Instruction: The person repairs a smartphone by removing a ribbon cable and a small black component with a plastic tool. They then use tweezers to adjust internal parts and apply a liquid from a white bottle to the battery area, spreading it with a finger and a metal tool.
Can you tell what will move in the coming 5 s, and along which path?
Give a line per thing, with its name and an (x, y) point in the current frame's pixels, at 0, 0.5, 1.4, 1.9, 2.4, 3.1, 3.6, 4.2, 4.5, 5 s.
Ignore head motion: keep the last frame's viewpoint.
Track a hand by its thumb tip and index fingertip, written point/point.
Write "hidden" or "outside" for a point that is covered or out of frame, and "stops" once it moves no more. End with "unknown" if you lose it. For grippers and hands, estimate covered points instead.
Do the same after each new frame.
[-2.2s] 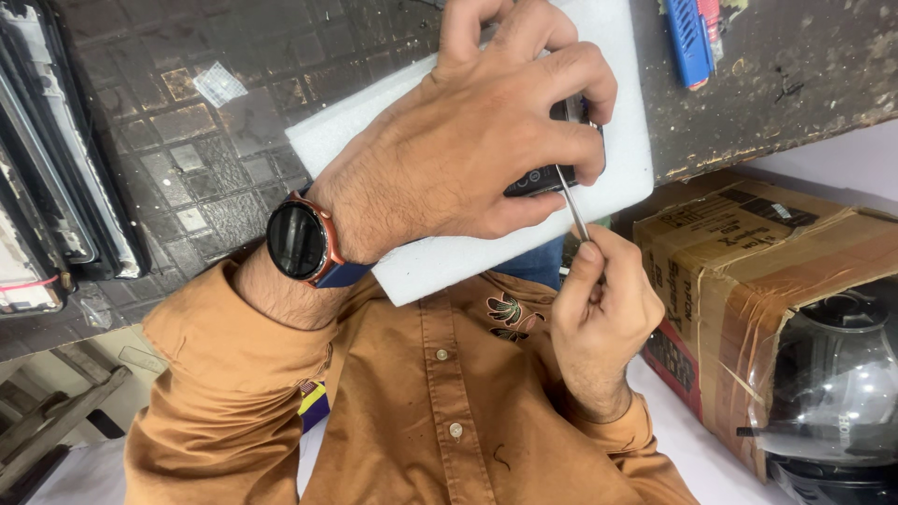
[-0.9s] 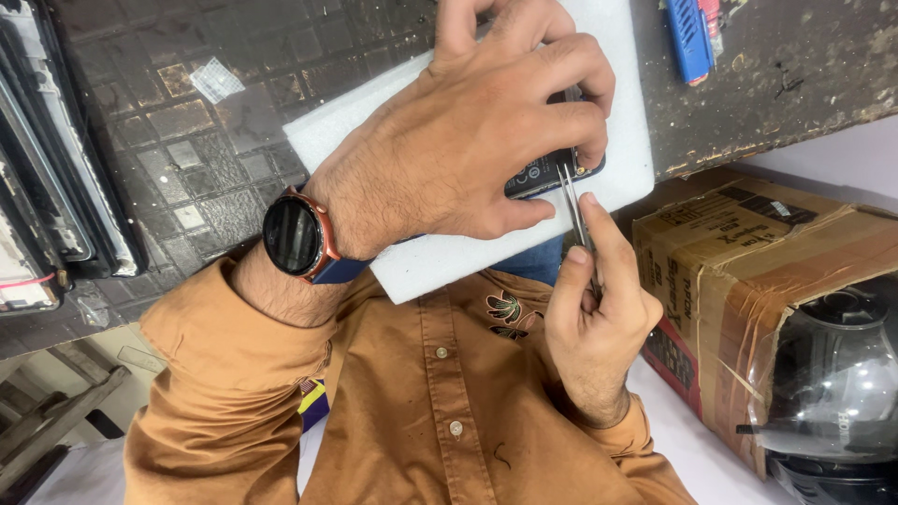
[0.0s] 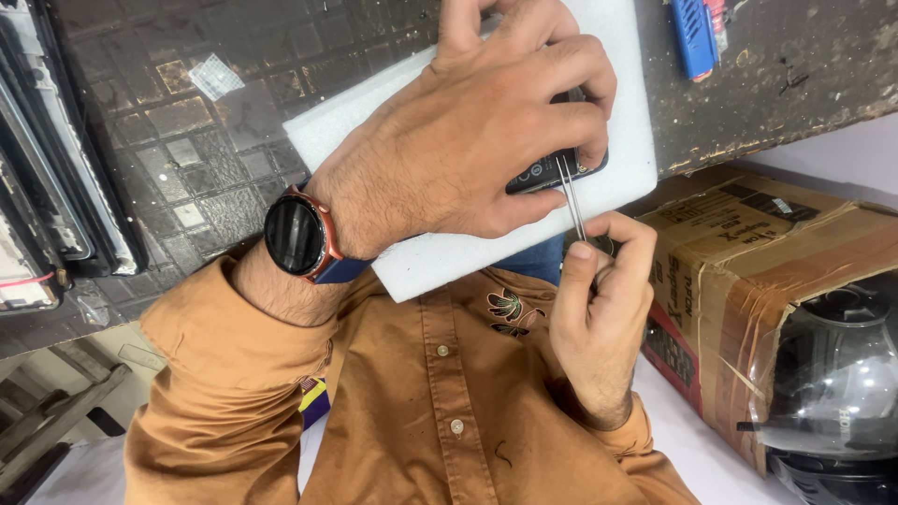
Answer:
left hand: (558, 198)/(564, 170) (561, 195)/(562, 177) (568, 197)/(547, 196) (563, 201)/(565, 183) (564, 209)/(557, 196) (561, 214)/(580, 168) (549, 222)/(579, 160) (556, 217)/(571, 167) stops

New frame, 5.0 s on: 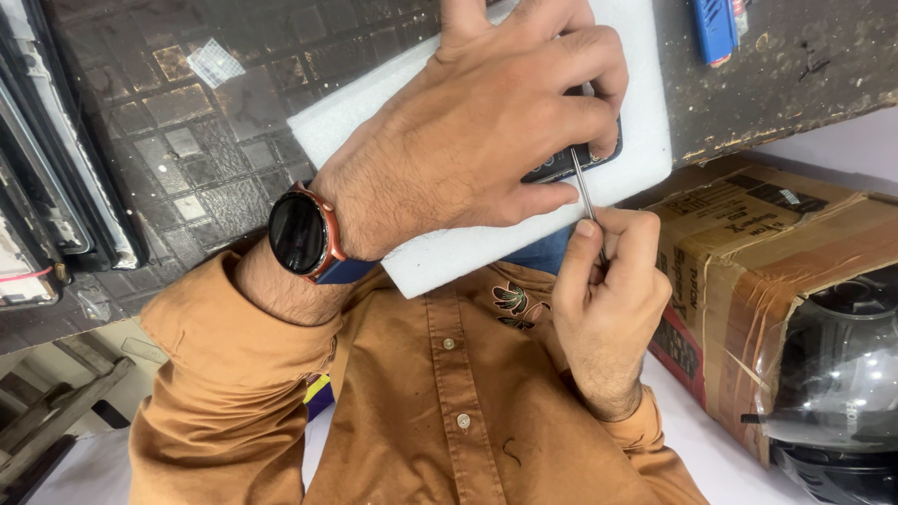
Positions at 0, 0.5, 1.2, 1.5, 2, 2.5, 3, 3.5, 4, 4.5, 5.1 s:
metal tweezers: (589, 212) (592, 211) (596, 200) (616, 200) (625, 134) (623, 138) (582, 132) (575, 120) (577, 116) (599, 106) (616, 129)
left hand: (569, 204)/(582, 160) (582, 204)/(569, 186) (568, 198)/(616, 110) (570, 202)/(622, 111) (550, 200)/(613, 45) (545, 208)/(604, 42) (554, 218)/outside (540, 223)/outside (528, 198)/(579, 9) (532, 196)/(586, 9) (533, 193)/(579, 22)
right hand: (586, 220)/(594, 226) (593, 220)/(597, 225) (591, 213)/(602, 206) (609, 208)/(621, 205) (574, 146)/(610, 126) (593, 156)/(612, 139) (567, 149)/(608, 175) (581, 148)/(618, 148) (582, 153)/(611, 137) stops

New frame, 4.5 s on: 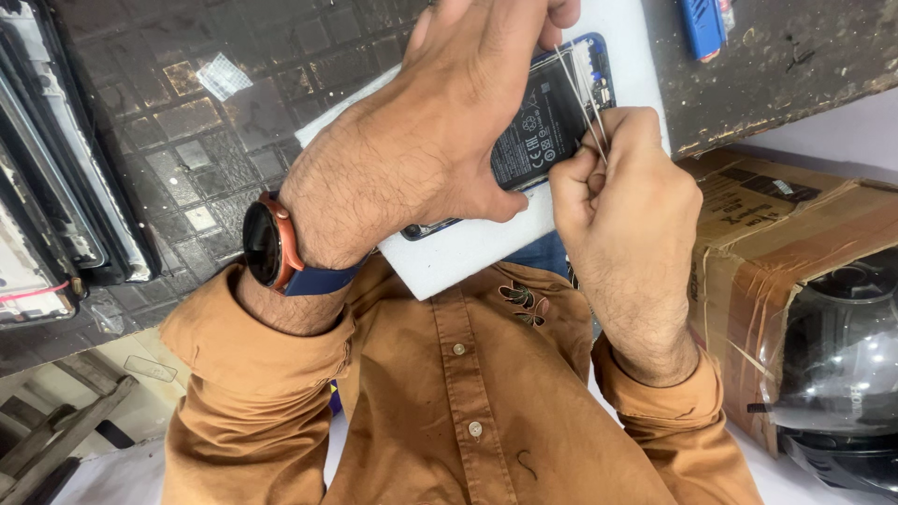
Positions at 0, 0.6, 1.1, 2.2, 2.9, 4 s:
metal tweezers: (586, 108) (604, 129) (562, 129) (654, 126) (592, 208) (580, 194)
opened blue smartphone: (495, 136) (494, 137) (494, 138) (468, 121) (476, 112) (480, 109)
white foam pad: (488, 135) (487, 136) (488, 137) (471, 116) (478, 112) (483, 111)
left hand: (525, 197)/(567, 17) (526, 193)/(561, 29) (527, 192)/(560, 37) (536, 163)/(578, 43) (533, 152)/(571, 83) (537, 149)/(571, 83)
right hand: (576, 148)/(599, 141) (576, 154)/(598, 134) (567, 153)/(594, 158) (646, 157)/(663, 130) (592, 225)/(614, 198) (587, 218)/(588, 186)

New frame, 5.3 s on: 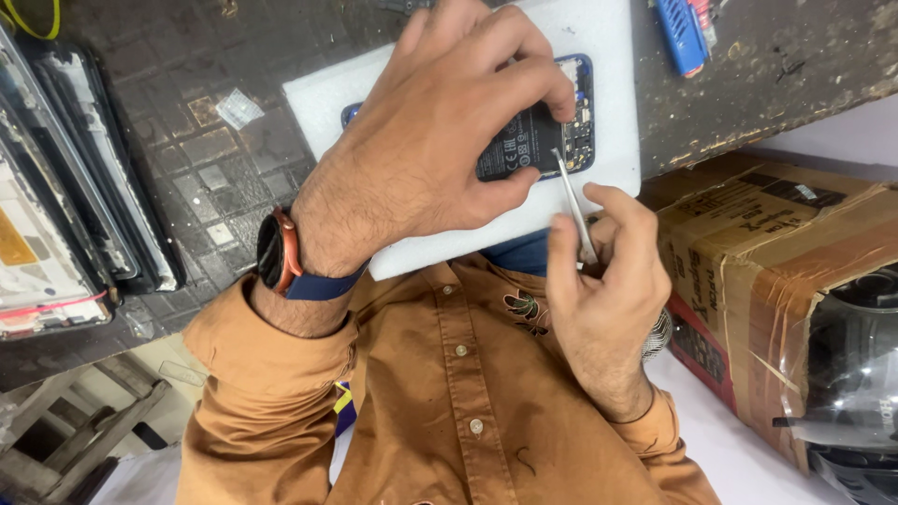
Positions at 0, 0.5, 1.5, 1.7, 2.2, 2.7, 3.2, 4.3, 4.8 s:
left hand: (534, 169)/(555, 116) (526, 173)/(552, 122) (532, 174)/(553, 122) (531, 178)/(551, 124) (532, 176)/(553, 120) (526, 178)/(549, 125) (528, 174)/(546, 123) (558, 227)/(568, 209) (556, 205)/(577, 187)
right hand: (567, 221)/(594, 196) (571, 221)/(586, 215) (570, 209)/(585, 210) (577, 212)/(587, 219) (557, 226)/(595, 207) (575, 217)/(584, 216) (560, 216)/(589, 214) (565, 209)/(543, 245) (570, 249)/(555, 256)

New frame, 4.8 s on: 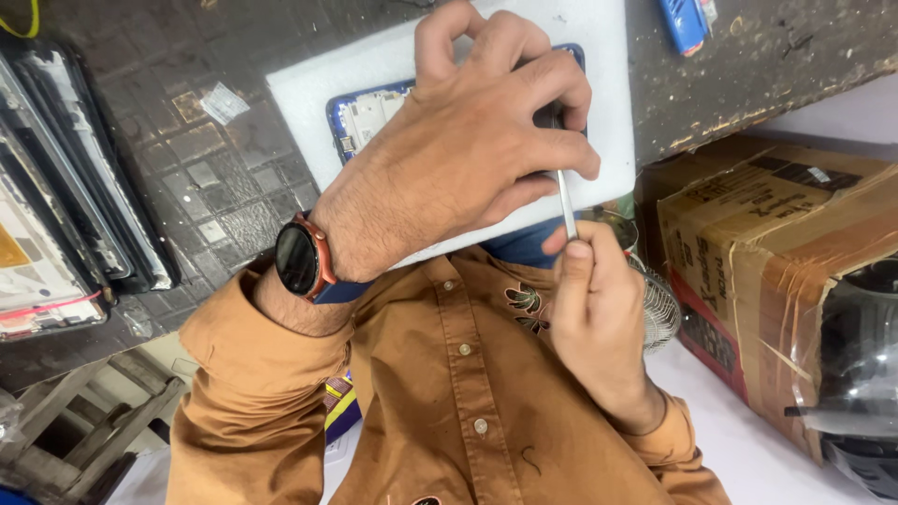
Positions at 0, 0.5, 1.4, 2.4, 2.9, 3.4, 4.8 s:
metal tweezers: (568, 215) (564, 235) (567, 227) (594, 240) (605, 250) (608, 258) (627, 237)
left hand: (553, 202)/(575, 182) (564, 215)/(552, 213) (548, 214)/(562, 180) (560, 184)/(560, 186) (550, 200)/(541, 205) (528, 173)/(521, 194) (577, 185)/(574, 181)
right hand: (572, 244)/(556, 251) (553, 258)/(545, 263) (561, 255)/(556, 259) (610, 260)/(592, 312) (619, 269)/(599, 307) (616, 276)/(608, 317) (621, 256)/(620, 244)

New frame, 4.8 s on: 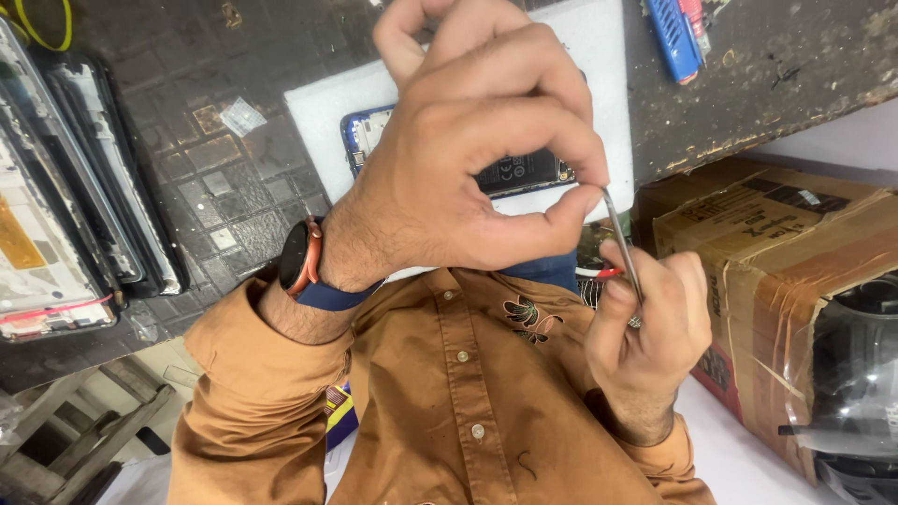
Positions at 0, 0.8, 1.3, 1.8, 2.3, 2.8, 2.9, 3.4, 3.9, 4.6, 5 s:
metal tweezers: (624, 248) (620, 237) (655, 246) (642, 257) (662, 276) (811, 322) (769, 314) (707, 280) (758, 283) (852, 237) (713, 211)
left hand: (579, 196)/(576, 191) (565, 186)/(558, 172) (564, 180)/(567, 161) (557, 215)/(554, 223) (551, 236)/(550, 237) (489, 171)/(445, 156) (473, 159)/(440, 143) (480, 125)/(480, 87) (491, 106)/(486, 41) (627, 198)/(747, 138) (479, 225)/(458, 103)
right hand: (618, 266)/(618, 255) (626, 257)/(619, 241) (662, 268)/(668, 238) (659, 259)/(659, 251) (681, 294)/(682, 267) (809, 334)/(787, 322) (788, 328)/(763, 314) (716, 294)/(696, 294) (757, 280)/(736, 275) (817, 237)/(760, 209) (676, 199)/(682, 193)

